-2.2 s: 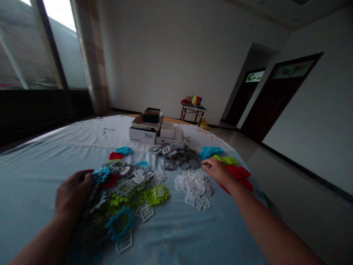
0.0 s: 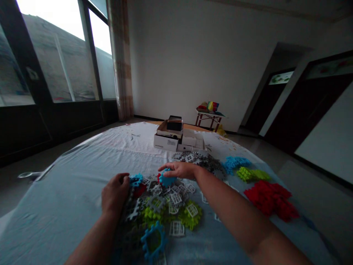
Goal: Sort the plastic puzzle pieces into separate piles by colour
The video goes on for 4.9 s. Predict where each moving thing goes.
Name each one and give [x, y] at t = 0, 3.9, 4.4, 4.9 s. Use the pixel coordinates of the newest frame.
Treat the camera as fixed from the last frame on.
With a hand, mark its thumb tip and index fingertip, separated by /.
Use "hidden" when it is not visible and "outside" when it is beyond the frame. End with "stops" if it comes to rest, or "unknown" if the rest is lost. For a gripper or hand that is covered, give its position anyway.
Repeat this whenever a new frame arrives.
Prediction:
red puzzle piece: [159, 177] [166, 171] stops
right hand: [163, 176]/[158, 173] [252, 156]/[250, 151] [203, 169]/[198, 165] [179, 176]/[175, 172]

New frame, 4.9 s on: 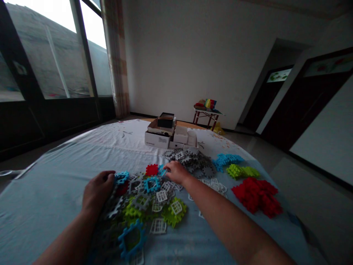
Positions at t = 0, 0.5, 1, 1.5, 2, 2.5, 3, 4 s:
white lattice piece: [167, 170] [199, 176] hidden hidden hidden hidden hidden hidden
white lattice piece: [178, 185] [178, 185] [176, 186] [173, 187] [170, 188] [193, 189] hidden hidden
left hand: [113, 174]/[115, 173] [114, 174]/[115, 173] [114, 174]/[114, 173] [114, 174]/[115, 173] [114, 175]/[115, 172] [114, 175]/[114, 172] [130, 173]/[129, 169] [158, 190]/[156, 195]
right hand: [167, 174]/[163, 170] [201, 173]/[196, 172] [169, 200]/[170, 181] [149, 212]/[157, 189] [167, 193]/[168, 186] [191, 182]/[191, 182] [220, 188]/[217, 186] [223, 188]/[218, 186]

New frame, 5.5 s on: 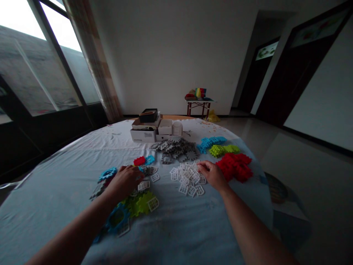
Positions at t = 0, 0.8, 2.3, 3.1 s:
white lattice piece: [155, 177] [155, 177] [173, 172] hidden
left hand: [143, 178]/[144, 180] [172, 161]/[171, 157] [168, 168]/[167, 169] [155, 211]/[156, 201]

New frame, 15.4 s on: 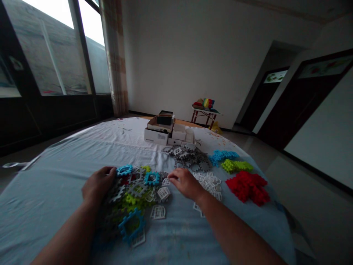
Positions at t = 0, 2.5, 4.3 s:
right hand: [170, 180]/[167, 181] [206, 149]/[206, 144] [226, 150]/[230, 148]

